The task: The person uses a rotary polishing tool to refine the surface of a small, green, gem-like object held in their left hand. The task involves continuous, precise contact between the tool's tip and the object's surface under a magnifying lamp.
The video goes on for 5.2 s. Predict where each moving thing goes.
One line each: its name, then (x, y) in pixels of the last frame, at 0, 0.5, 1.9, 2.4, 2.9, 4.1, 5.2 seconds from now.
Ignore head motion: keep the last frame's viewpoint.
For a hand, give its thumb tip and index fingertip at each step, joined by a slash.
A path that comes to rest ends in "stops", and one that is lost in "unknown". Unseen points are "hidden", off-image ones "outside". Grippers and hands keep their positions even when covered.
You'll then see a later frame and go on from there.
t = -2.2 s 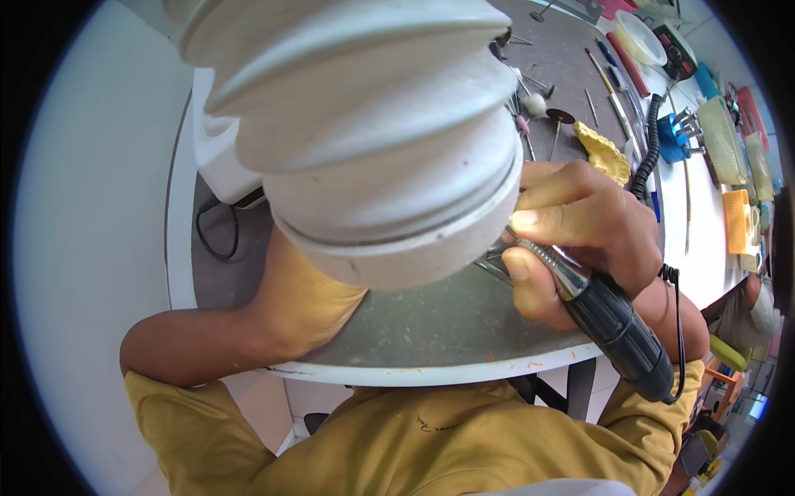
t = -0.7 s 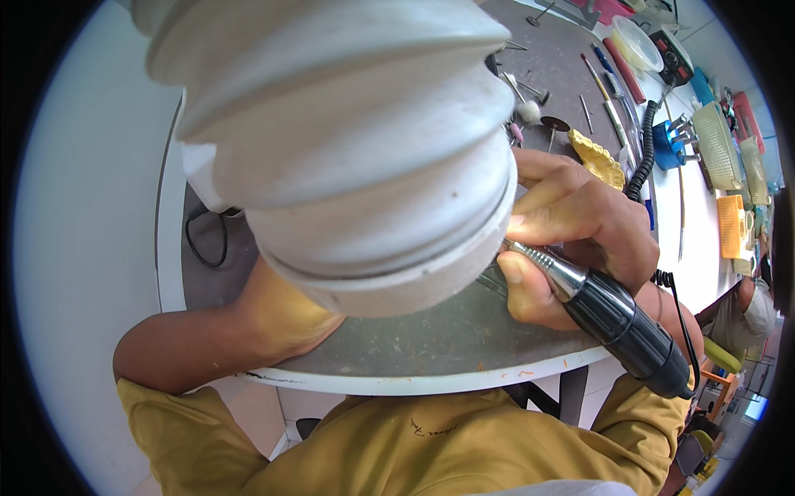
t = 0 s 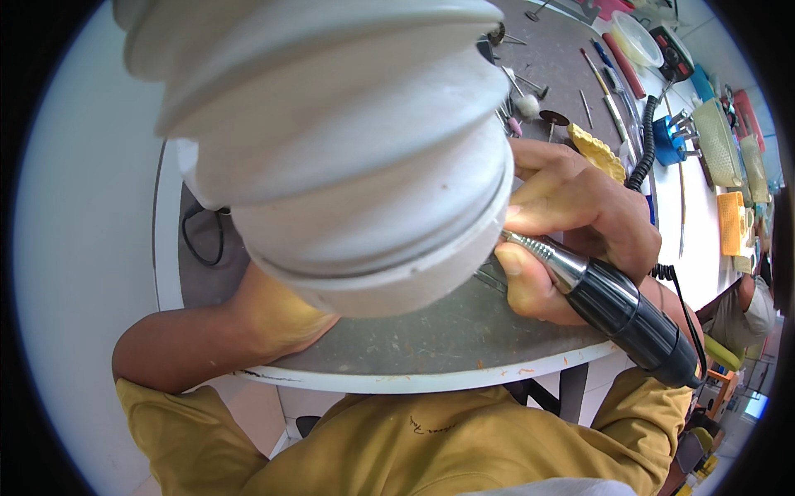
black and silver rotary handpiece: (611, 301) (612, 302) (624, 287) (624, 284) (616, 292) (593, 298) (603, 309)
left hand: (362, 219)/(378, 192) (361, 225)/(377, 195) (372, 233)/(382, 200) (375, 232)/(383, 196) (374, 234)/(380, 198) (430, 215)/(432, 161) (397, 226)/(407, 178)
right hand: (501, 257)/(515, 215) (504, 256)/(515, 216) (515, 257)/(522, 212) (517, 256)/(521, 207) (506, 253)/(509, 213) (484, 245)/(492, 213) (488, 261)/(506, 226)

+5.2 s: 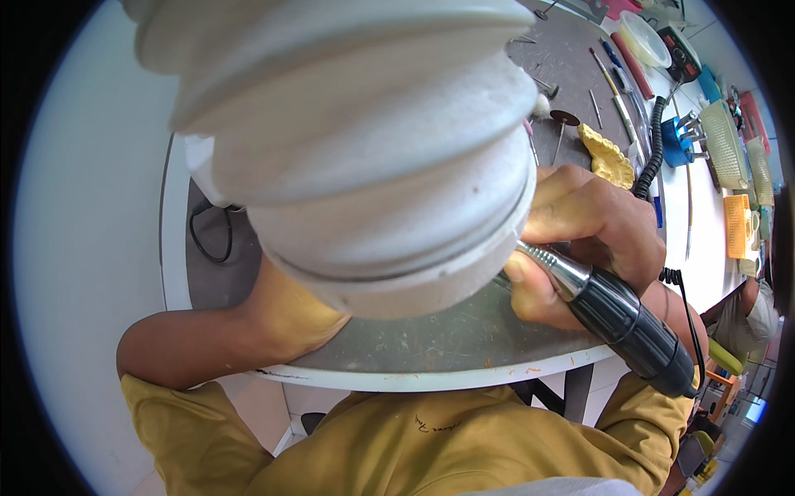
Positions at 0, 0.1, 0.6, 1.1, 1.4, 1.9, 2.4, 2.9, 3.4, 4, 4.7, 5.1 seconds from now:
left hand: (410, 225)/(420, 177) (407, 226)/(417, 177) (408, 228)/(417, 180) (409, 232)/(416, 184) (410, 230)/(417, 183) (408, 231)/(415, 184) (414, 231)/(421, 183) (416, 231)/(423, 183) (416, 230)/(423, 182) (418, 235)/(427, 191) stops
right hand: (500, 261)/(519, 226) (500, 263)/(519, 226) (501, 263)/(515, 224) (502, 263)/(519, 223) (500, 268)/(516, 224) (501, 266)/(516, 223) (505, 259)/(516, 221) (512, 261)/(521, 217) (502, 259)/(512, 219) (505, 258)/(512, 221) (518, 263)/(527, 224) (514, 260)/(526, 218)

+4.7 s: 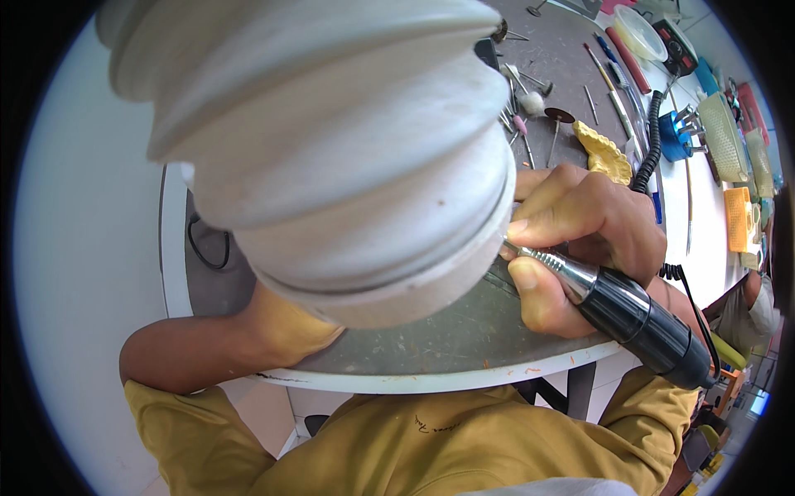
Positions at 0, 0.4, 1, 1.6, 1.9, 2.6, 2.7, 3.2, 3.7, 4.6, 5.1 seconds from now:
black and silver rotary handpiece: (619, 309) (617, 303) (632, 263) (632, 254) (636, 252) (637, 269) (631, 271) (625, 272) (632, 275) (629, 270) (626, 267)
left hand: (409, 243)/(415, 193) (409, 239)/(415, 190) (409, 230)/(416, 181) (412, 219)/(419, 170) (420, 216)/(425, 167) unknown
right hand: (512, 263)/(519, 224) (507, 260)/(518, 218) (523, 248)/(526, 206) (530, 242)/(529, 203) (532, 239)/(531, 203) (533, 252)/(537, 209) (529, 255)/(533, 210) (516, 253)/(520, 213) (522, 255)/(527, 214) stops

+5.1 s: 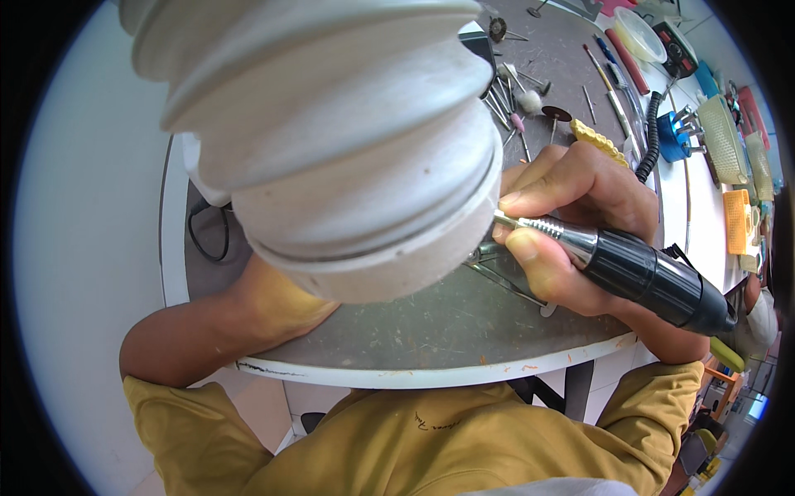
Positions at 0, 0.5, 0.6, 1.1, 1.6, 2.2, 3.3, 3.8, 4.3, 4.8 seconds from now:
black and silver rotary handpiece: (622, 263) (623, 272) (620, 266) (621, 270) (617, 287) (606, 304) (598, 298) (602, 307) (602, 302) (600, 300)
left hand: (436, 218)/(440, 163) (426, 226)/(427, 164) (428, 227)/(429, 164) (413, 232)/(412, 173) (428, 229)/(424, 164) unknown
right hand: (518, 246)/(521, 207) (516, 244)/(520, 207) (515, 243)/(518, 208) (511, 247)/(518, 208) (503, 256)/(513, 214) (497, 256)/(503, 221) (496, 244)/(503, 212) (495, 254)/(502, 222) (494, 255)/(501, 222) (497, 249)/(499, 216)

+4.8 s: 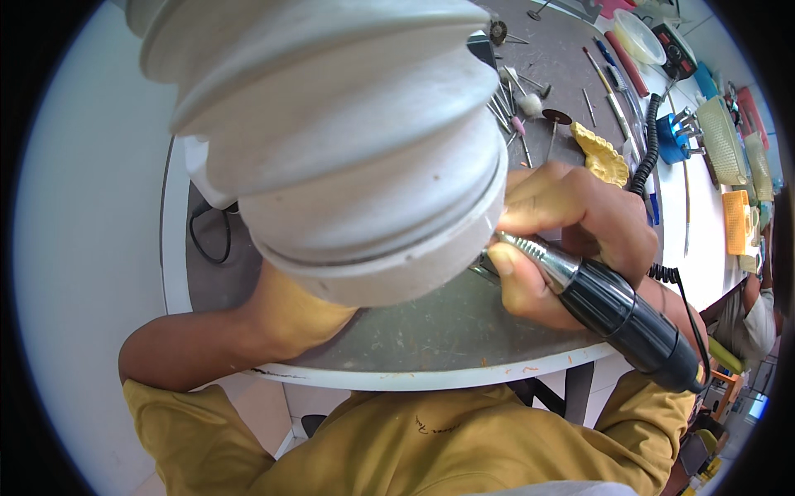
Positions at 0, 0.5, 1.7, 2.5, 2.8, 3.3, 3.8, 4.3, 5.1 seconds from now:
black and silver rotary handpiece: (602, 301) (613, 295) (598, 274) (621, 309) (620, 316) (632, 300) (627, 299) stops
left hand: (396, 244)/(398, 207) (390, 241)/(393, 205) (408, 224)/(411, 189) (412, 216)/(432, 194) (381, 218)/(397, 206) (376, 212)/(396, 205) (372, 204)/(399, 199) (382, 199)/(410, 195) (385, 199)/(411, 193)
right hand: (499, 251)/(502, 218) (506, 246)/(516, 205) (489, 237)/(512, 187) (530, 249)/(546, 209) (518, 267)/(541, 226) (529, 277)/(544, 225) (513, 278)/(530, 227) (517, 271)/(525, 224) (513, 265)/(523, 218)

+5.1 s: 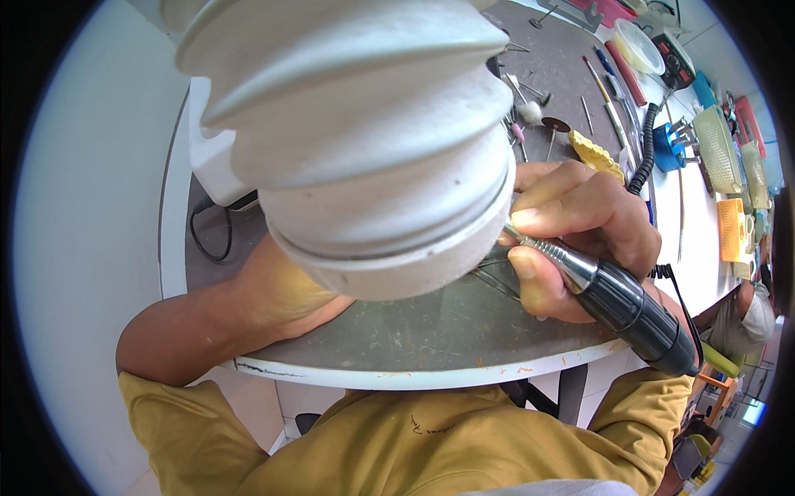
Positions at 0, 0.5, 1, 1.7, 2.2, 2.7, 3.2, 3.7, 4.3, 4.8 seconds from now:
left hand: (386, 200)/(410, 195) (389, 199)/(415, 195) (387, 208)/(411, 201) (389, 210)/(408, 203) (384, 209)/(405, 200) (378, 206)/(396, 198) (376, 199)/(397, 192) (372, 194)/(396, 190) (374, 203)/(395, 195) (376, 208)/(394, 205)

